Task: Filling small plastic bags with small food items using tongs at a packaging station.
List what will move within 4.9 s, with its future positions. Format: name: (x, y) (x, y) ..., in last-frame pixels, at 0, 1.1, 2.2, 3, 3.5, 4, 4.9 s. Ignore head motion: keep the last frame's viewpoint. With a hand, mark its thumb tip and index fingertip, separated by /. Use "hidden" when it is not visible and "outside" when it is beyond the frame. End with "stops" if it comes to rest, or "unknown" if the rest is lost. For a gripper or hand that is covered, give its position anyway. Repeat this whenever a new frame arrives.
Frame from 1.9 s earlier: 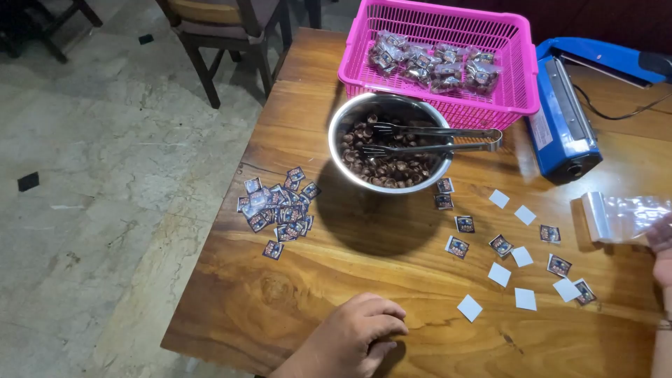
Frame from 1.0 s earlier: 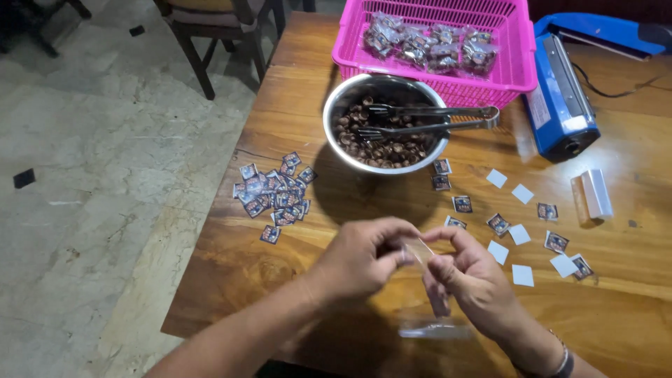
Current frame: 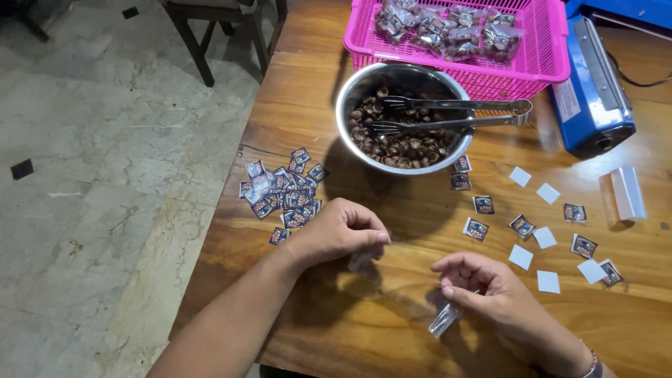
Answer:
small clear plastic bag: (407, 289) (405, 260) (398, 206) (399, 226) (401, 216) (412, 216) (396, 229)
left hand: (390, 236)/(384, 247) (400, 247)/(396, 258) (394, 215)/(387, 230) (395, 238)/(396, 213) (389, 236)/(398, 200) (399, 239)/(408, 207) (379, 233)/(389, 213)
right hand: (440, 290)/(431, 273) (393, 266)/(403, 238) (404, 226)/(410, 218) (404, 258)/(409, 242) (395, 241)/(410, 235) (417, 221)/(426, 229) (417, 250)/(403, 215)

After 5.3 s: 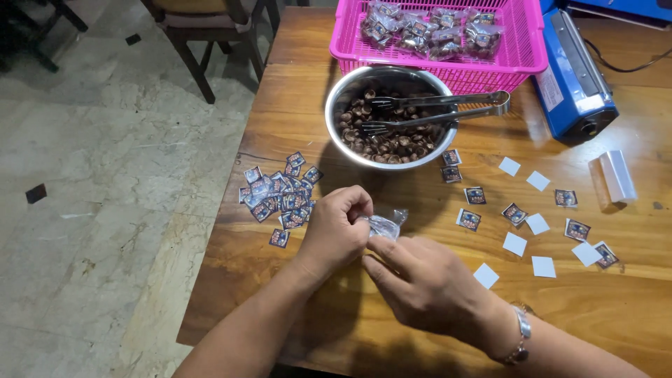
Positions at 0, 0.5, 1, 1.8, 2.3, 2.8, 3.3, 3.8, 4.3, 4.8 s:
small clear plastic bag: (385, 225) (388, 224) (380, 242) (368, 208) (363, 203) (363, 202) (353, 192) (347, 188) stops
metal tongs: (436, 111) (436, 111) (436, 111) (436, 111) (420, 115) (407, 89) (431, 97) (430, 152) (438, 103) (411, 119)
left hand: (357, 223)/(367, 219) (370, 233)/(378, 225) (370, 242)/(397, 211) (389, 228)/(382, 197) (388, 222)/(373, 194) (387, 221)/(373, 195) (380, 205)/(360, 182) (373, 197)/(356, 177) stops
right hand: (375, 259)/(376, 262) (399, 266)/(384, 248) (416, 268)/(391, 259) (413, 208)/(380, 195) (439, 122)/(439, 113) (432, 86)/(423, 86) (460, 104)/(442, 93) (460, 163)/(436, 136) (464, 125)/(456, 91) (431, 133)/(415, 124)

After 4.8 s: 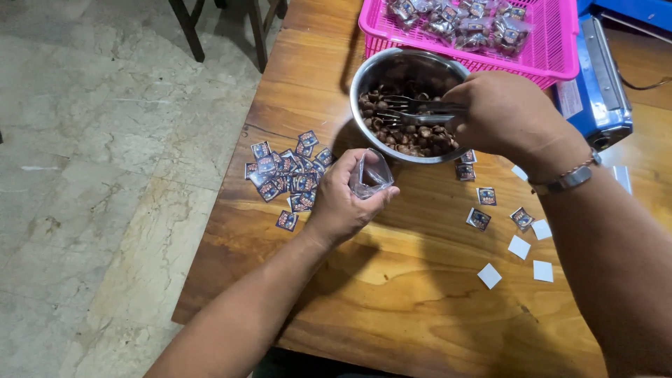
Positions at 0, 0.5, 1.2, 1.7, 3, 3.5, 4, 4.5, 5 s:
metal tongs: (439, 110) (472, 118) (472, 98) (441, 116) (467, 107) (426, 107) (450, 112) (452, 157) (481, 100)
right hand: (464, 128)/(445, 116) (502, 140)/(490, 110) (501, 118)/(492, 88) (460, 135)/(446, 118) (487, 139)/(488, 101) (438, 127)/(433, 101) (468, 135)/(466, 106) (478, 186)/(466, 148) (502, 130)/(514, 93)

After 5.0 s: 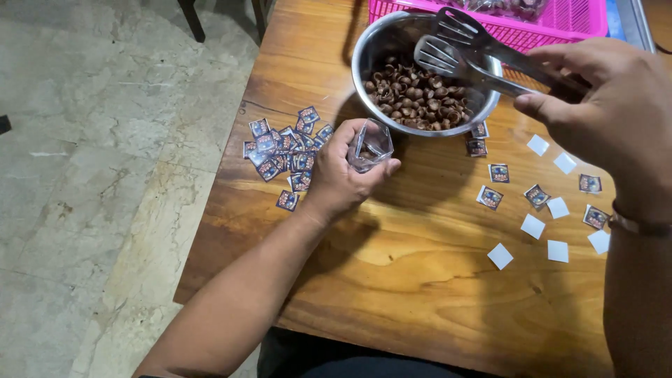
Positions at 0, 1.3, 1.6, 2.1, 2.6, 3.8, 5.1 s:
small clear plastic bag: (370, 146) (372, 151) (374, 153) (376, 157) (375, 156) (373, 156) (379, 165)
metal tongs: (494, 67) (463, 96) (468, 111) (459, 128) (466, 135) (438, 83) (468, 142)
left hand: (398, 164)/(378, 134) (397, 169)/(379, 137) (399, 171)/(381, 139) (401, 174)/(382, 139) (397, 172)/(384, 145) (396, 173)/(380, 146) (401, 180)/(375, 165)
right hand: (515, 101)/(531, 58) (491, 119)/(493, 88) (493, 132)/(494, 98) (488, 153)/(484, 116) (495, 161)/(488, 123) (466, 104)/(452, 84) (497, 164)/(492, 128)

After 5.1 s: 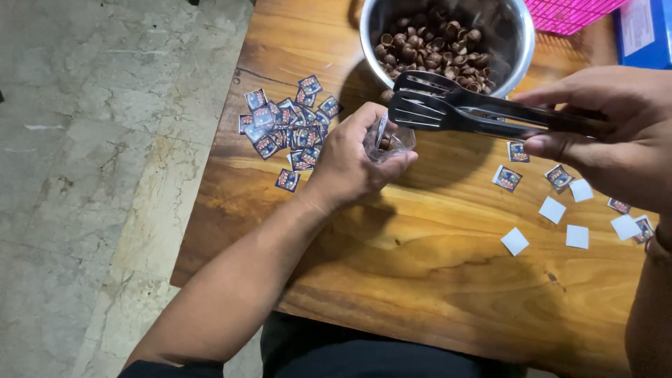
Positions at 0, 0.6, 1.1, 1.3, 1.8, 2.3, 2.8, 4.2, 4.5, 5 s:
small clear plastic bag: (388, 140) (400, 157) (393, 142) (387, 133) (383, 134) (381, 131) (333, 89) (382, 130) (383, 129) (399, 150)
metal tongs: (491, 113) (483, 132) (498, 123) (513, 86) (451, 100) (488, 111) (497, 53) (474, 48) (494, 59) (479, 111)
left hand: (413, 156)/(385, 140) (422, 176)/(408, 143) (416, 162)/(398, 135) (413, 154)/(390, 132) (410, 149)/(395, 133) (409, 147)/(389, 128) (368, 102)/(338, 87) (403, 154)/(382, 124) (403, 153)/(381, 124) (409, 172)/(389, 145)
right hand: (523, 139)/(521, 97) (516, 158)/(511, 116) (529, 147)/(525, 110) (538, 111)/(535, 66) (497, 121)/(471, 83) (526, 132)/(522, 75) (526, 70)/(519, 44) (518, 68)/(499, 36) (527, 80)/(523, 44) (512, 127)/(504, 93)

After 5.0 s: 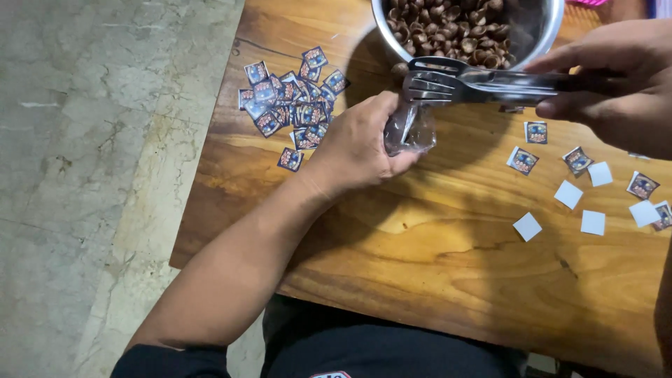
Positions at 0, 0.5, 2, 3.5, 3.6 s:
small clear plastic bag: (410, 128) (392, 108) (388, 100) stops
metal tongs: (499, 86) (512, 85) (496, 23) (538, 8) (515, 19)
left hand: (420, 152)/(399, 123) (421, 129)/(395, 98) (415, 124)/(392, 92) stops
right hand: (534, 104)/(528, 66) (562, 103)/(550, 60) (545, 35)/(527, 13) (565, 34)/outside (534, 47)/(547, 0)

